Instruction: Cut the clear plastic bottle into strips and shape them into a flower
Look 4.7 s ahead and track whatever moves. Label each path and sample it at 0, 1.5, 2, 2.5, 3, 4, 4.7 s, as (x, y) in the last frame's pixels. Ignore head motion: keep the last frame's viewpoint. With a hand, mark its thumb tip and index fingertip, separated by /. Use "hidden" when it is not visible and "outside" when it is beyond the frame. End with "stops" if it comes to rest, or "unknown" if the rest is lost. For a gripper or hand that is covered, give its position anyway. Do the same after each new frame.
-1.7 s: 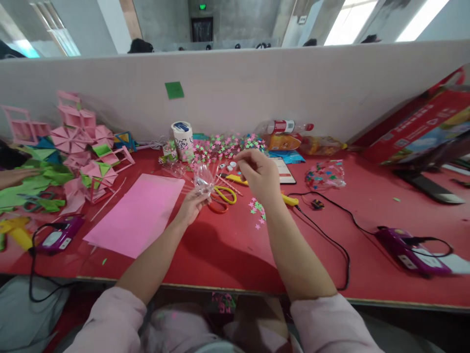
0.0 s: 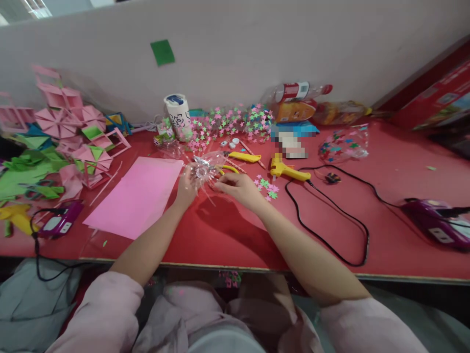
clear plastic bottle flower: (204, 172) (208, 164) (198, 162) (198, 162) (201, 161) (198, 162) (205, 164)
right hand: (215, 183)/(218, 188) (210, 186)/(205, 190) (237, 172)/(226, 168) (223, 186)/(217, 184) (220, 179)/(215, 177) (246, 170)/(234, 167) (212, 189)/(207, 191)

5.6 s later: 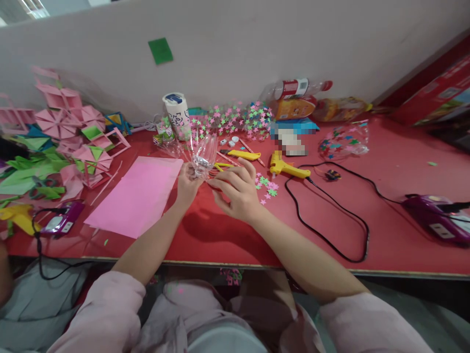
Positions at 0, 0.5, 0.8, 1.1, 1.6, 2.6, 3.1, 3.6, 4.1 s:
right hand: (215, 187)/(207, 185) (211, 187)/(209, 190) (208, 188)/(207, 195) (213, 185)/(208, 186) (215, 183)/(211, 177) (211, 186)/(207, 187) (202, 194)/(202, 202) (206, 197)/(200, 192) (212, 189)/(202, 180)

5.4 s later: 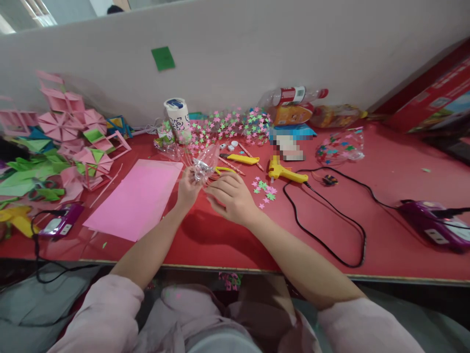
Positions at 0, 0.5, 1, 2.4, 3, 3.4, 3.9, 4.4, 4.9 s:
clear plastic bottle flower: (201, 168) (201, 166) (200, 169) (209, 177) (210, 177) (205, 174) (207, 175) (205, 168) (206, 176)
left hand: (206, 178)/(199, 172) (208, 176)/(206, 175) (207, 177)/(203, 170) (212, 183)/(206, 176) (213, 185)/(211, 177) (212, 183)/(208, 176) stops
right hand: (211, 195)/(202, 195) (203, 200)/(198, 201) (214, 196)/(206, 191) (220, 178)/(217, 181) (226, 176)/(223, 179) (223, 177)/(218, 180) (216, 182)/(214, 185) (209, 188)/(206, 193) (216, 180)/(214, 184)

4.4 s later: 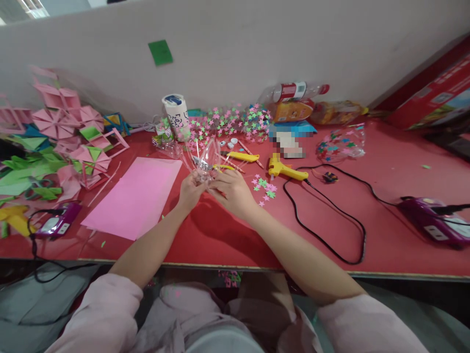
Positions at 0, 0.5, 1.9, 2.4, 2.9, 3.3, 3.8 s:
right hand: (209, 186)/(206, 191) (215, 178)/(214, 182) (213, 180)/(212, 183) (233, 174)/(221, 174) (224, 177)/(214, 178) (235, 171)/(223, 174) (224, 178)/(214, 176)

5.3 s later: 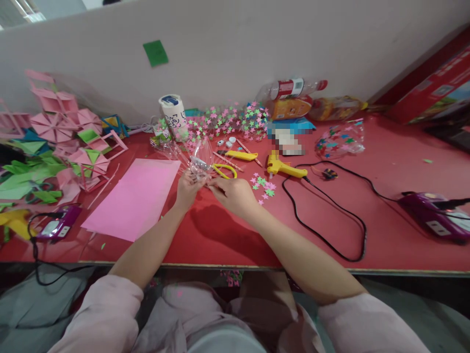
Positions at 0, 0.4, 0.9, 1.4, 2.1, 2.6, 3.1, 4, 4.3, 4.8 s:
left hand: (209, 177)/(200, 175) (208, 176)/(200, 173) (207, 175)/(198, 170) (206, 173)/(195, 170) (206, 175)/(195, 172) (204, 170)/(194, 170) (203, 172)/(191, 170) (206, 175)/(193, 171) (208, 176)/(195, 172) (207, 178)/(198, 172)
right hand: (212, 185)/(208, 187) (212, 184)/(208, 185) (222, 180)/(213, 178) (205, 189)/(203, 192) (207, 189)/(208, 184) (203, 192)/(202, 198) (212, 187)/(207, 179) (232, 175)/(218, 177) (230, 172)/(218, 173) (221, 173)/(214, 175)

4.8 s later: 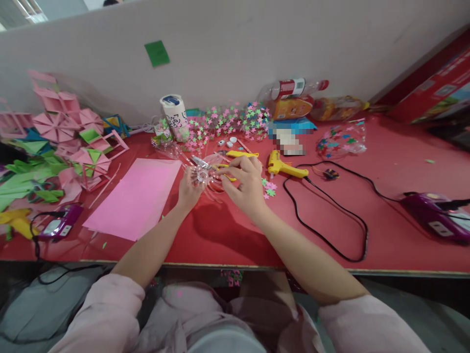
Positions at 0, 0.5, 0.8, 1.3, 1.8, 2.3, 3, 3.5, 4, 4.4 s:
clear plastic bottle flower: (203, 173) (203, 173) (202, 172) (199, 167) (199, 164) (199, 163) (197, 166) (196, 163) (201, 171) (202, 172)
right hand: (222, 173)/(215, 175) (220, 172)/(216, 172) (217, 175)/(216, 177) (214, 181)/(211, 184) (210, 185)/(206, 188) (205, 187)/(203, 194) (214, 179)/(211, 178) (220, 175)/(216, 177) (221, 174)/(214, 174) (220, 173)/(216, 170)

